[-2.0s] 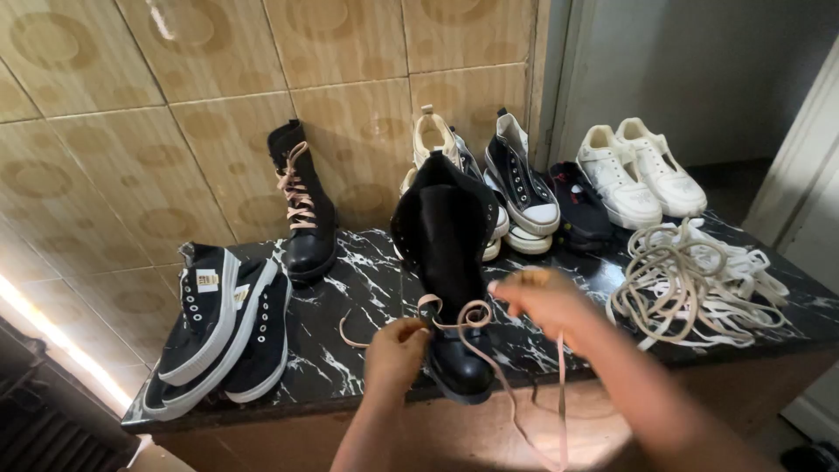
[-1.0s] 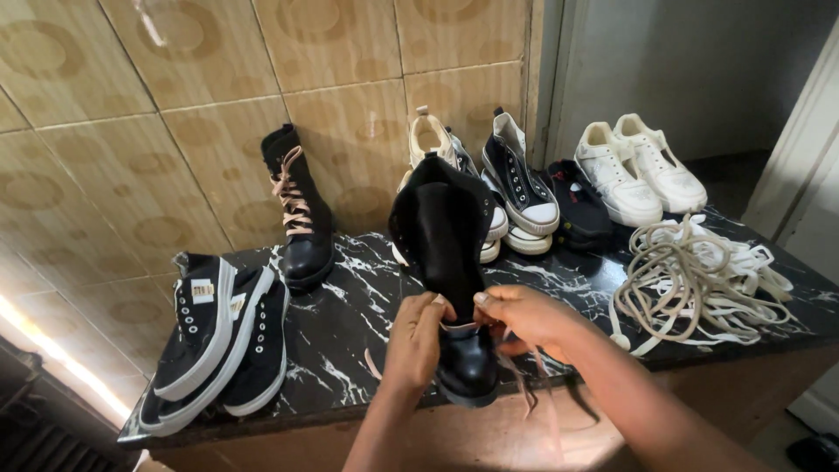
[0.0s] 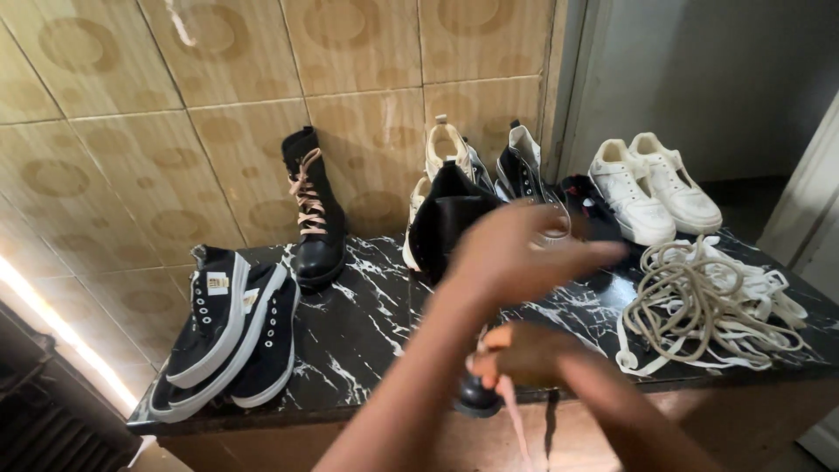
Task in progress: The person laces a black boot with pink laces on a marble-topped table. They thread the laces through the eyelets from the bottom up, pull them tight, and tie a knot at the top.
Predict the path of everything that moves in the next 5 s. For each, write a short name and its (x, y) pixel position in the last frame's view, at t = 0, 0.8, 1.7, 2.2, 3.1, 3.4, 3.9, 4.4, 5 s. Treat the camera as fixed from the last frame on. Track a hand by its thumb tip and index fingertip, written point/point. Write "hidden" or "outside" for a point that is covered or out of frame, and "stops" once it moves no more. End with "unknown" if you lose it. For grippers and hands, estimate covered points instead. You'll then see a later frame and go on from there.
black leather boot: (446, 249) (457, 285) (457, 285) (457, 285) (455, 270) (453, 272) (455, 272) (452, 282) (451, 288)
pink shoelace: (493, 367) (474, 299) (501, 314) (461, 323) (453, 322) (447, 327) (446, 351) (446, 312) (467, 335)
left hand: (593, 264)/(563, 261) (448, 303)/(452, 297) (486, 319)/(494, 333) (449, 316)/(452, 311) (438, 304)/(418, 299) (432, 314)/(434, 308) (425, 304)/(432, 311) (262, 296)/(266, 296) (413, 318)/(416, 315)
right hand: (476, 369)/(485, 373) (570, 207)/(556, 189) (548, 263)/(544, 248) (476, 304)/(475, 328) (459, 296)/(462, 294) (449, 306)/(453, 305) (441, 303)/(444, 300) (479, 321)/(477, 287) (508, 355)/(491, 321)

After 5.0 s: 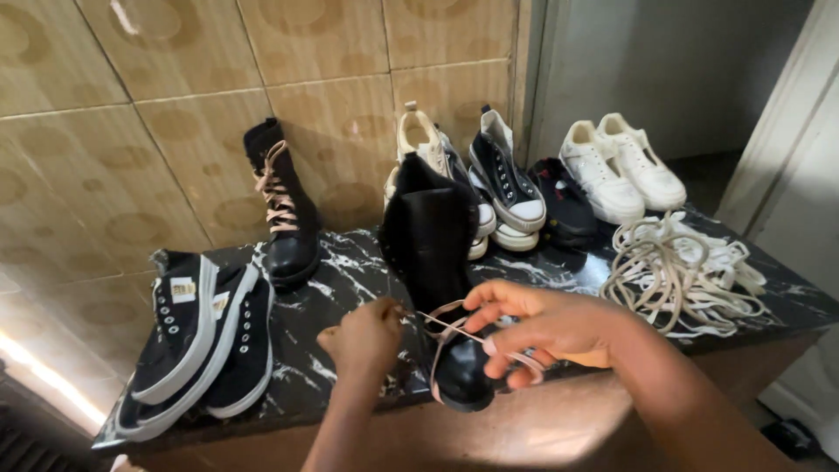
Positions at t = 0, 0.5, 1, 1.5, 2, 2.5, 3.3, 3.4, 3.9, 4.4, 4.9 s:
black leather boot: (438, 279) (438, 279) (444, 286) (435, 284) (444, 281) (435, 278) (435, 278) (436, 276) (448, 278) (473, 282) (459, 288)
pink shoelace: (452, 328) (441, 316) (432, 317) (434, 332) (425, 312) (447, 312) (457, 309) (459, 307) (480, 321) (469, 324) (443, 328)
left hand: (395, 314)/(398, 310) (365, 314)/(386, 308) (248, 287)/(268, 282) (407, 322)/(400, 314) (266, 321)/(247, 303) (387, 312)/(388, 313) (404, 309)/(406, 308) (405, 311)/(404, 304) (460, 328)/(456, 334) (470, 329)/(470, 321) (488, 376)/(485, 378)
right hand: (497, 346)/(477, 313) (463, 366)/(440, 372) (454, 348)/(458, 332) (458, 354)/(464, 345) (464, 356)/(474, 347) (464, 351)/(483, 336) (514, 277)/(511, 287) (506, 288)/(507, 302) (547, 297)/(547, 297) (523, 298)/(526, 299) (458, 331)/(458, 353)

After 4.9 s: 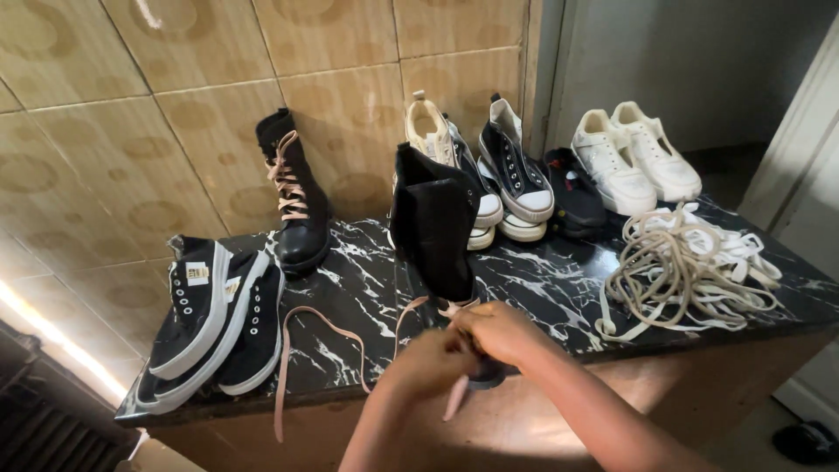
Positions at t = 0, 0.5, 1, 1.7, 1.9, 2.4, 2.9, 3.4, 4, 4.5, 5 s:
black leather boot: (439, 266) (434, 304) (434, 304) (434, 304) (423, 271) (425, 259) (429, 261) (430, 267) (438, 263) (412, 248) (430, 288)
pink shoelace: (435, 308) (436, 286) (446, 281) (444, 324) (440, 318) (452, 307) (467, 303) (464, 306) (443, 306) (405, 302) (382, 251)
left hand: (476, 356)/(475, 358) (397, 305)/(392, 313) (404, 148)/(401, 155) (395, 323)/(397, 317) (424, 311)/(426, 331) (446, 299)/(433, 327) (440, 298)/(432, 320) (407, 322)/(401, 335) (414, 331)/(407, 303) (362, 274)/(373, 247) (312, 150)/(329, 144)
right hand: (450, 312)/(450, 333) (457, 228)/(450, 252) (464, 176)/(449, 172) (490, 302)/(498, 288) (454, 324)/(464, 319) (477, 294)/(479, 307) (556, 277)/(546, 299) (531, 285)/(531, 297) (480, 308)/(506, 299) (408, 281)/(412, 270) (355, 176)/(354, 167)

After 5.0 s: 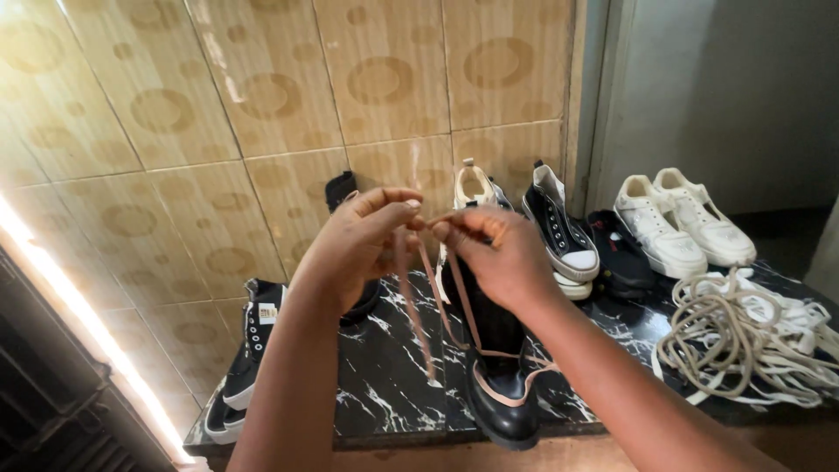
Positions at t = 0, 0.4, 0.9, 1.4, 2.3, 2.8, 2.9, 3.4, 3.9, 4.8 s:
black leather boot: (490, 330) (490, 330) (490, 330) (490, 330) (490, 330) (490, 330) (490, 330) (490, 330) (490, 330) (502, 293)
pink shoelace: (456, 291) (451, 299) (483, 297) (486, 273) (500, 307) (500, 315) (505, 311) (488, 298) (475, 275) (465, 348)
left hand: (406, 208)/(415, 204) (406, 195)/(394, 171) (423, 188)/(419, 173) (464, 283)/(473, 274) (492, 278)/(492, 269) (486, 314)/(495, 300) (490, 318)/(495, 305) (489, 238)/(505, 253) (399, 164)/(417, 167) (449, 364)/(444, 375)
right hand: (439, 229)/(436, 222) (443, 253)/(435, 235) (461, 245)/(458, 232) (501, 186)/(483, 194) (511, 237)/(507, 254) (500, 262)/(486, 270) (506, 252)/(495, 259) (521, 211)/(510, 199) (459, 251)/(452, 258) (485, 332)/(484, 305)

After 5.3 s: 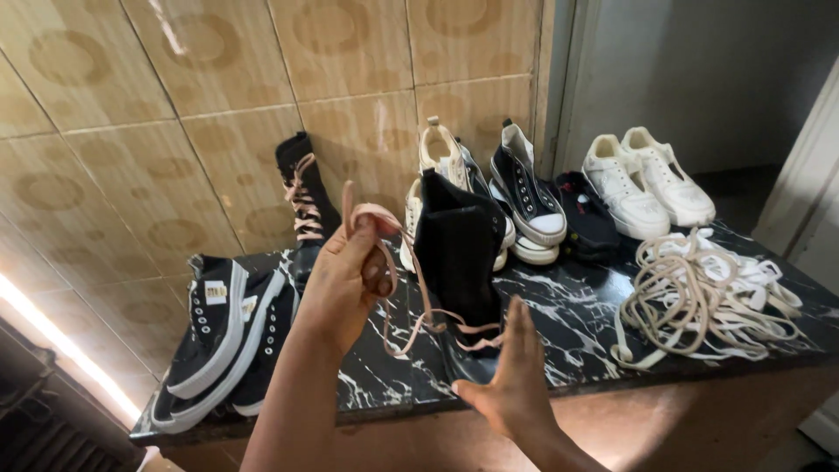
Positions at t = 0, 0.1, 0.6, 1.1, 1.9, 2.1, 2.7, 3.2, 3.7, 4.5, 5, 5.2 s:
pink shoelace: (419, 302) (421, 295) (367, 290) (393, 352) (455, 329) (456, 329) (458, 322) (485, 321) (489, 326) (498, 323) (503, 329) (506, 334)
left hand: (368, 216)/(390, 234) (340, 207)/(365, 220) (203, 198)/(235, 199) (293, 288)/(311, 298) (446, 312)/(440, 313) (434, 312)/(432, 312) (429, 318)/(424, 312) (474, 330)/(472, 326) (478, 329)/(473, 327) (481, 330)/(479, 320) (495, 314)/(496, 316) (493, 319)/(492, 319)
right hand: (456, 384)/(520, 292) (457, 386)/(522, 297) (459, 386)/(514, 307) (456, 382)/(519, 308) (477, 361)/(504, 312) (486, 335)/(502, 312) (496, 313)/(501, 309) (510, 320)/(505, 311) (509, 342)/(506, 324) (520, 312)/(510, 297) (523, 320)/(512, 300) (511, 346)/(513, 307)

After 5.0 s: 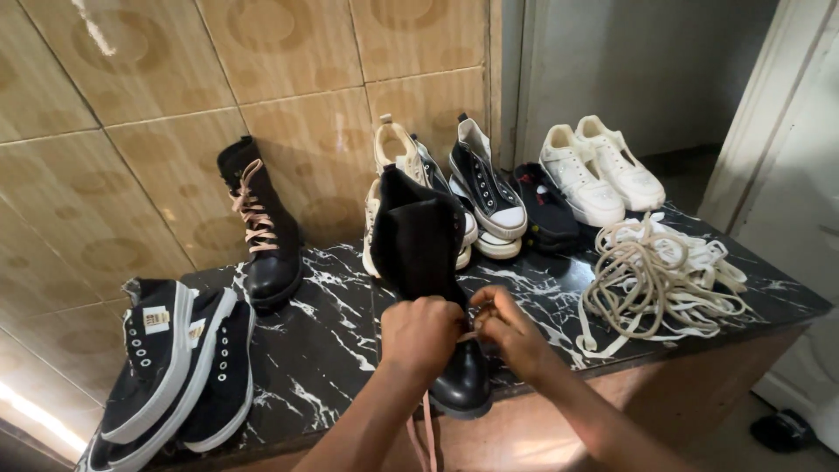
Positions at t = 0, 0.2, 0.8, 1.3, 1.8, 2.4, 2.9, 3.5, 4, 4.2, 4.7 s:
black leather boot: (425, 282) (423, 290) (428, 291) (429, 293) (427, 293) (423, 295) (421, 304) (423, 293) (417, 263) (417, 263) (426, 294)
pink shoelace: (468, 336) (471, 341) (452, 336) (426, 341) (421, 340) (420, 340) (423, 355) (461, 305) (482, 260) (458, 263) (440, 333)
left hand: (458, 323)/(460, 323) (456, 327)/(455, 328) (430, 324)/(420, 325) (387, 327)/(379, 311) (359, 326)/(368, 340) (400, 331)/(395, 329) (402, 338)/(396, 328) (413, 300)/(402, 295) (447, 272)/(458, 251) (429, 277)/(425, 261) (425, 361)/(385, 325)
right hand: (487, 324)/(475, 304) (477, 353)/(477, 311) (464, 345)/(471, 332) (465, 353)/(474, 320) (455, 357)/(473, 315) (452, 356)/(471, 316) (415, 379)/(441, 378) (553, 236)/(553, 252) (605, 228)/(615, 247) (617, 224)/(624, 246) (468, 307)/(479, 293)

